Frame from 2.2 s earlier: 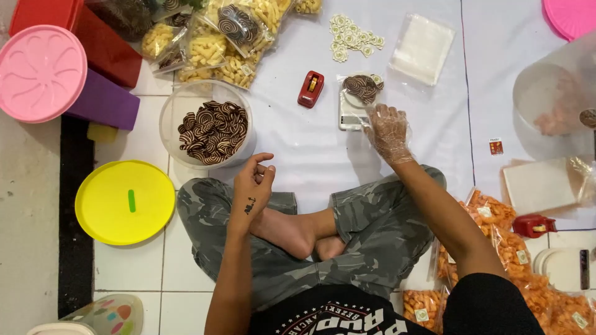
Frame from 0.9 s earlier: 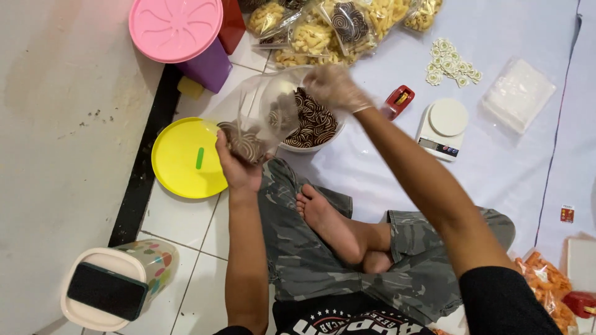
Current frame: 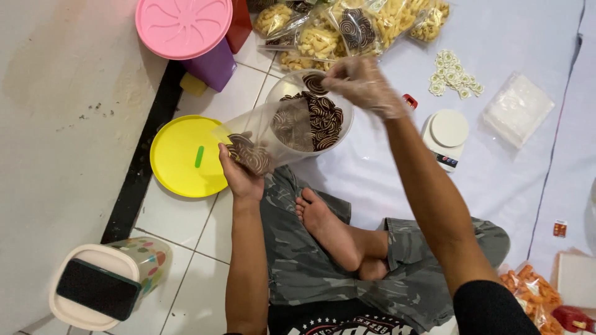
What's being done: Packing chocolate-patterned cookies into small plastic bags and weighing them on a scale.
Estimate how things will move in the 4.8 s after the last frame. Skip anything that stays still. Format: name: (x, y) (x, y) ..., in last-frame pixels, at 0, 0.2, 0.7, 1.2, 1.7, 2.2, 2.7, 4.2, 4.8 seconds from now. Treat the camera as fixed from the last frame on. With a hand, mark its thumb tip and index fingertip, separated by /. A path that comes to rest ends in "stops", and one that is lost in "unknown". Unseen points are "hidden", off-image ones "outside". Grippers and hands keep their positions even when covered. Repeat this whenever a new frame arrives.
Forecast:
clear plastic bag of spiral cookies: (259, 144) (264, 141) (313, 148) (459, 142) (460, 140) (457, 139) (457, 139) (329, 195) (259, 189)
chocolate spiral cookie: (316, 84) (313, 101) hidden hidden hidden hidden hidden hidden hidden
left hand: (218, 146)/(247, 133) (224, 146)/(252, 131) (268, 139)/(294, 133) (390, 134)/(391, 138) (344, 157)/(340, 154) (348, 166)/(346, 160) (347, 167)/(345, 161) (322, 210)/(303, 168) (231, 175)/(256, 170)
right hand: (325, 85)/(329, 84) (326, 104)/(329, 98) (362, 105)/(368, 104) (492, 127)/(480, 128) (465, 156)/(469, 162) (455, 192)/(479, 175) (456, 189)/(477, 174) (353, 117)/(351, 114) (313, 111)/(312, 99)

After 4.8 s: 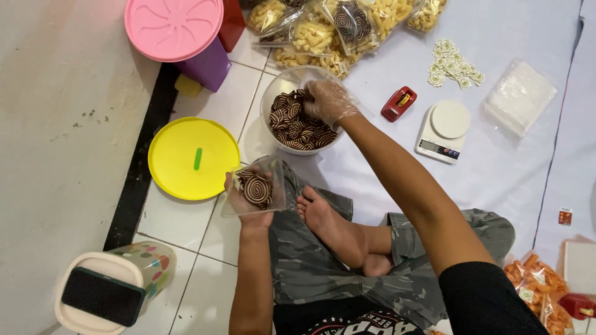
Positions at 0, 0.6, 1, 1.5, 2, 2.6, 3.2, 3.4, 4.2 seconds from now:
clear plastic bag of spiral cookies: (255, 188) (252, 188) (251, 187) (249, 187) (253, 188) (254, 187) (306, 160) (382, 154) (461, 178)
chocolate spiral cookie: hidden hidden hidden hidden hidden hidden (378, 82) (505, 146) hidden
left hand: (225, 175)/(251, 170) (224, 172)/(248, 169) (225, 172)/(249, 167) (224, 174)/(245, 168) (225, 171)/(249, 167) (229, 169)/(253, 166) (296, 145)/(302, 129) (358, 131)/(381, 141) (427, 143)/(452, 157)
right hand: (307, 106)/(306, 93) (298, 119)/(297, 106) (309, 102)/(306, 95) (318, 91)/(315, 95) (324, 112)/(325, 113) (295, 129)/(302, 126) (393, 82)/(393, 78) (537, 146)/(538, 136) (537, 195)/(524, 173)

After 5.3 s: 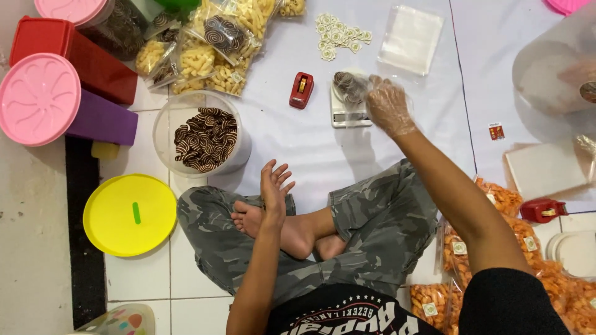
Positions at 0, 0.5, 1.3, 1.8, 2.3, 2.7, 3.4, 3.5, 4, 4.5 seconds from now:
clear plastic bag of spiral cookies: (351, 88) (350, 94) (350, 94) (340, 117) (338, 121) (343, 104) (372, 137) (370, 135) (364, 151) (364, 160)
left hand: (267, 167)/(274, 160) (280, 166)/(283, 160) (283, 168)/(285, 163) (310, 164)/(312, 151) (326, 147)/(329, 132) (326, 148)/(322, 133) (338, 163)/(347, 120) (343, 172)/(342, 122) (343, 168)/(335, 121) (336, 160)/(341, 133)
right hand: (369, 95)/(369, 88) (360, 141)/(355, 134) (356, 126)/(351, 124) (364, 95)/(343, 93) (379, 70)/(365, 64) (412, 74)/(411, 62) (426, 115)/(424, 122) (444, 85)/(429, 97) (434, 114)/(411, 96) (426, 82)/(419, 47)

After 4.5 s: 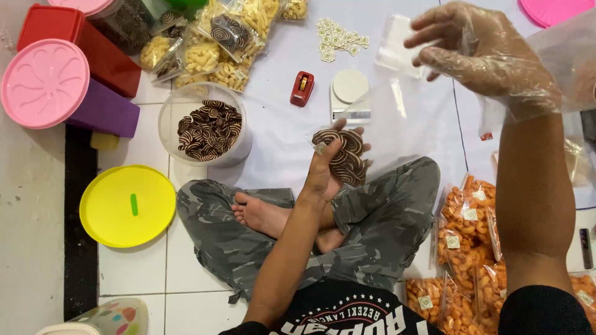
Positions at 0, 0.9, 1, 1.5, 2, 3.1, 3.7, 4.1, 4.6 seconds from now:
clear plastic bag of spiral cookies: (365, 144) (344, 116) (357, 116) (378, 119) (357, 115) (361, 111) (370, 119) (373, 122) (370, 111)
left hand: (339, 142)/(343, 120) (302, 138)/(312, 110) (330, 152)/(320, 107) (343, 120)/(347, 116) (326, 97)/(335, 95) (334, 72)/(335, 64) (329, 123)/(354, 72) (362, 90)/(369, 85) (356, 88)/(358, 77)
right hand: (425, 58)/(418, 28) (394, 87)/(391, 96) (409, 84)/(404, 91) (459, 77)/(454, 82) (437, 96)/(407, 67) (319, 144)/(326, 132) (323, 145)/(339, 125) (319, 151)/(330, 137) (427, 94)/(424, 91)

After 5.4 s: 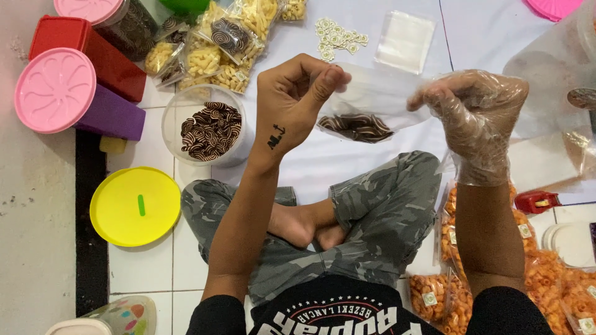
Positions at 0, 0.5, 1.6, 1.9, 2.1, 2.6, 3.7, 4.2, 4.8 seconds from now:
clear plastic bag of spiral cookies: (365, 110) (345, 118) (355, 106) (332, 133) (322, 119) (330, 115) (329, 113) (359, 118) (327, 119)
left hand: (337, 81)/(339, 78) (318, 58)/(325, 72) (340, 102)/(331, 66) (317, 94)/(316, 79) (306, 90)/(311, 86) (295, 91)/(297, 76) (298, 89)/(295, 73) (327, 108)/(326, 82) (311, 87)/(314, 74)
right hand: (426, 96)/(431, 96) (428, 107)/(419, 128) (369, 84)/(378, 81) (374, 119)/(378, 91) (371, 98)/(369, 96) (378, 80)/(379, 64) (381, 92)/(389, 72) (388, 88)/(397, 73) (348, 144)/(365, 63)

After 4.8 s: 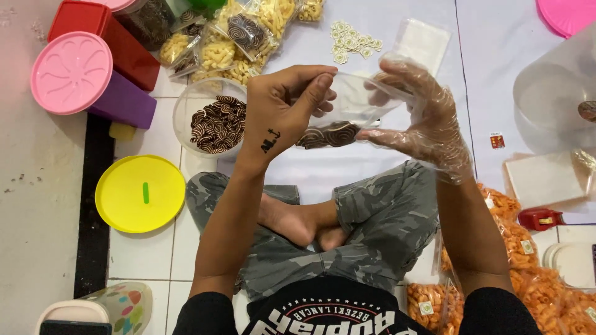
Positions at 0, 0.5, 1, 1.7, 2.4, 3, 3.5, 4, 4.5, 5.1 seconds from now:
clear plastic bag of spiral cookies: (343, 116) (354, 114) (349, 114) (350, 114) (353, 114) (352, 110) (351, 105) (355, 104) stops
left hand: (330, 83)/(334, 71) (324, 96)/(331, 76) (317, 115)/(326, 87) (320, 85)/(320, 76) (308, 96)/(324, 82) (316, 85)/(323, 70) (309, 89)/(326, 70) (321, 82)/(327, 65) (318, 90)/(329, 67) (323, 81)/(325, 63)
right hand: (360, 144)/(385, 63) (413, 94)/(413, 84) (407, 105)/(409, 89) (412, 104)/(422, 84) (408, 103)/(420, 85) (415, 93)/(423, 83) (415, 93)/(426, 73) (420, 85)/(431, 71) (422, 94)/(434, 72) (420, 81)/(431, 70)

